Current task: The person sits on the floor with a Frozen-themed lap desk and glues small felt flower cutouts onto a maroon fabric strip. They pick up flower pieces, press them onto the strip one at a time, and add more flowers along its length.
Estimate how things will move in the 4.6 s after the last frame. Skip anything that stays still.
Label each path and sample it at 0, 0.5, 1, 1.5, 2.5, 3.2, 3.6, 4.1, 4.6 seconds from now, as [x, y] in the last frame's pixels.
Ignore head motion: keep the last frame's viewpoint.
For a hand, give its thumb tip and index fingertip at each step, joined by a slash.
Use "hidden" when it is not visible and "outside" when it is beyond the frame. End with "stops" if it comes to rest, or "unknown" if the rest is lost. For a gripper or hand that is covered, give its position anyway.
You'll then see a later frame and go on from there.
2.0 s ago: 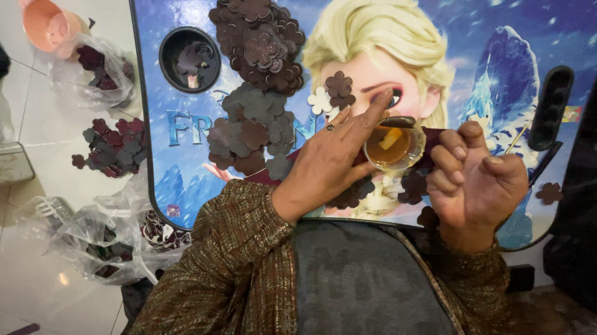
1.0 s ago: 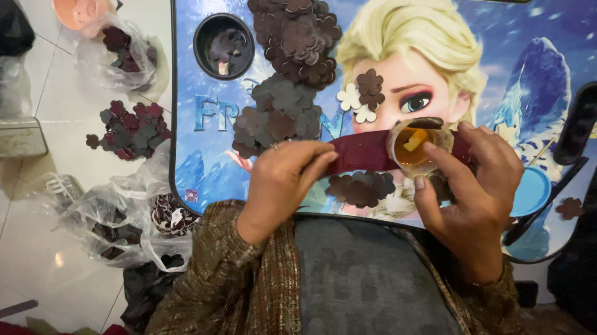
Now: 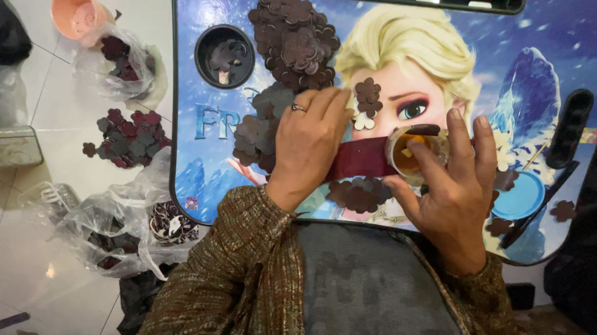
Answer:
small flower cutout, brown with white back: [353, 106] [352, 106] [355, 142] [387, 180] [376, 184] [346, 199] [331, 194] [335, 173] [338, 177]
left hand: [350, 116]/[347, 91] [348, 113]/[345, 99] [348, 149]/[348, 121] [373, 186]/[376, 138] [361, 182]/[358, 127] [307, 200]/[309, 141] [268, 187]/[274, 147] [217, 155]/[209, 145] [264, 173]/[261, 163]
right hand: [385, 177]/[416, 146] [388, 178]/[417, 151] [393, 203]/[427, 183] [415, 216]/[403, 202] [392, 197]/[372, 185] [345, 201]/[353, 168] [321, 199]/[329, 157] [326, 180]/[333, 150] [330, 184]/[335, 152]

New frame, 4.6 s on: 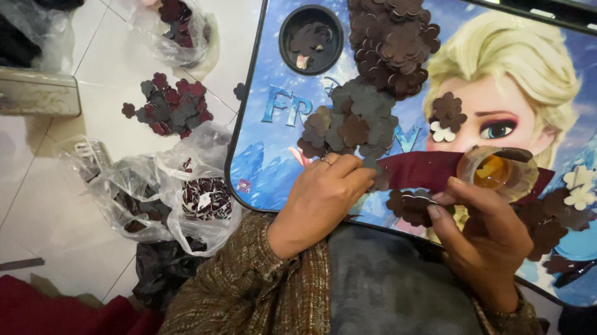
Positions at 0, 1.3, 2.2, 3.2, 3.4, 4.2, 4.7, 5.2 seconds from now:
small flower cutout, brown with white back: [420, 197] [533, 223] [507, 196] [484, 203] [480, 207] [492, 215] stops
dark brown flower cutout: hidden [520, 209] [500, 194] [483, 206] [481, 210] [491, 218] stops
left hand: [369, 188]/[370, 178] [514, 206]/[528, 177] [478, 173]/[490, 135] [483, 206]/[455, 127] [481, 209]/[454, 131] [488, 219]/[459, 139] [473, 207]/[449, 143] [479, 225]/[457, 145]
right hand: [435, 210]/[457, 181] [564, 235]/outside [533, 203]/[581, 156] [514, 207]/[553, 162] [540, 212]/[578, 169] [508, 221]/[543, 174] [512, 220]/[551, 174] [512, 220]/[544, 177]

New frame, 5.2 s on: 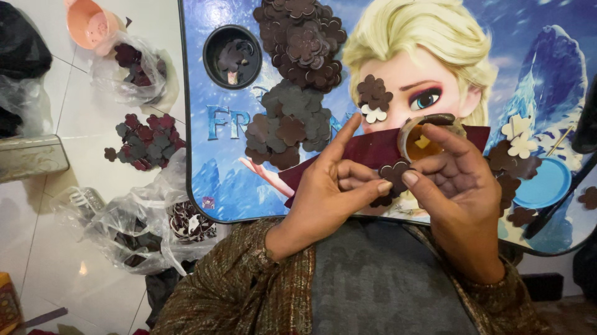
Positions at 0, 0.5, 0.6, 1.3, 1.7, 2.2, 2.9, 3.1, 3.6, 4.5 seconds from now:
small flower cutout, brown with white back: hidden [378, 88] [378, 88] [378, 88] [378, 88] [378, 88] [378, 88] [386, 91] [398, 113] [411, 158]
left hand: [379, 186]/[353, 117] [386, 185]/[361, 115] [384, 179]/[360, 113] [389, 173]/[370, 104] [327, 49]/outside [352, 28]/outside [382, 93]/[400, 51] [379, 84]/[400, 50] [394, 110]/[386, 50] [409, 178]/[361, 95]
right hand: [410, 175]/[430, 130] [405, 180]/[426, 131] [423, 170]/[439, 124] [394, 186]/[428, 121] [448, 170]/[504, 106] [453, 151]/[489, 112] [424, 157]/[449, 129] [432, 170]/[459, 150] [460, 217]/[469, 193] [464, 201]/[458, 188]

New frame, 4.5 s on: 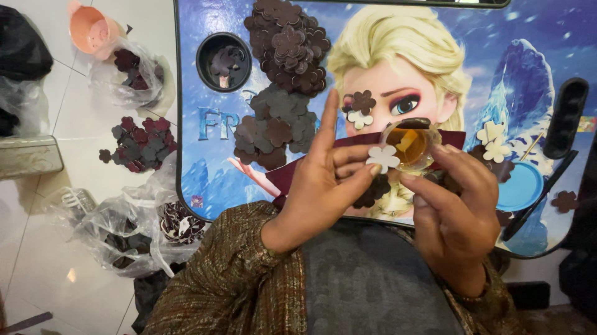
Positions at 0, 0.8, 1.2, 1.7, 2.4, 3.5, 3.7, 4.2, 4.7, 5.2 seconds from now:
small flower cutout, brown with white back: [383, 157] [388, 171] [387, 173] [376, 190] [364, 172] [379, 173] [382, 177] [392, 179] [392, 180] [396, 182]
gray-brown flower cutout: [310, 164] [310, 164] [310, 164] [310, 164] [310, 164] [323, 173] [326, 175] [348, 178] [350, 181] [327, 174]
left hand: [371, 169]/[328, 93] [373, 173]/[341, 103] [368, 174]/[337, 104] [346, 189]/[351, 140] [272, 145]/[267, 135] [319, 185]/[318, 171] [310, 178]/[308, 171] [321, 178]/[327, 146] [324, 179]/[331, 150] [318, 174]/[322, 158]
right hand: [420, 191]/[411, 176] [407, 182]/[392, 167] [423, 177]/[421, 152] [378, 190]/[398, 151] [359, 178]/[375, 144] [380, 182]/[402, 148] [385, 182]/[408, 151] [398, 185]/[423, 155] [398, 187]/[420, 155] [403, 185]/[426, 154]

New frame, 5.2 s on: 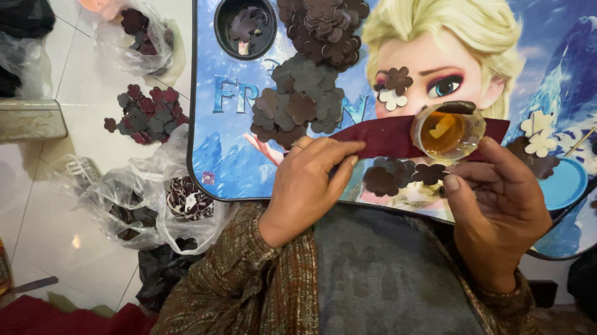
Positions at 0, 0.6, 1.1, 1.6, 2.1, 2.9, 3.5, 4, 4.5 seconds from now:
small flower cutout, brown with white back: [430, 173] [433, 176] [422, 184] [410, 184] [397, 179] [394, 174] stops
gray-brown flower cutout: [359, 159] [332, 146] stops
dark brown flower cutout: [381, 181] [385, 179] [389, 178] [392, 178] stops
left hand: [354, 159]/[360, 142] [378, 198]/[377, 190] [371, 173]/[387, 149] [371, 166]/[387, 139] [370, 162]/[387, 137] [380, 178]/[383, 132] [384, 179]/[384, 129] [383, 178]/[376, 124] [382, 177]/[374, 121]
right hand: [452, 177]/[486, 144] [457, 183]/[489, 151] [445, 188]/[479, 140] [433, 182]/[459, 133] [418, 179]/[442, 131] [409, 175]/[438, 128] [410, 180]/[437, 131] [413, 178]/[437, 130] [420, 170]/[443, 126]

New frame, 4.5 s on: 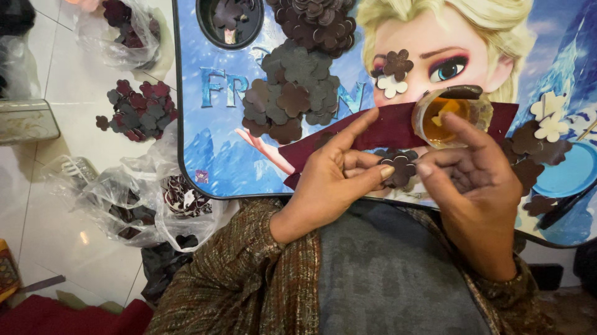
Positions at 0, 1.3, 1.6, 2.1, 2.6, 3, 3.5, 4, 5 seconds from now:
small flower cutout, brown with white back: [399, 167] [406, 169] [405, 166] [408, 180] [416, 163] [419, 167] hidden hidden hidden
dark brown flower cutout: [399, 170] [405, 170] [404, 168] [408, 182] [416, 165] [419, 169] hidden hidden hidden
small flower cutout, brown with white back: [397, 64] [397, 64] [397, 64] [397, 64] [397, 64] [397, 64] [397, 64] [409, 62] [407, 103]
left hand: [384, 172]/[374, 112] [390, 185]/[378, 109] [394, 177]/[384, 111] [396, 188]/[399, 106] [400, 179]/[385, 90] [407, 173]/[406, 86] outside [428, 63]/[437, 32] [414, 75]/[421, 77]
right hand: [424, 164]/[449, 116] [422, 169]/[453, 116] [421, 170]/[452, 114] [424, 178]/[452, 112] [424, 175]/[476, 104] [422, 181]/[488, 96] [520, 151]/outside [452, 139]/[485, 107] [442, 160]/[479, 136]

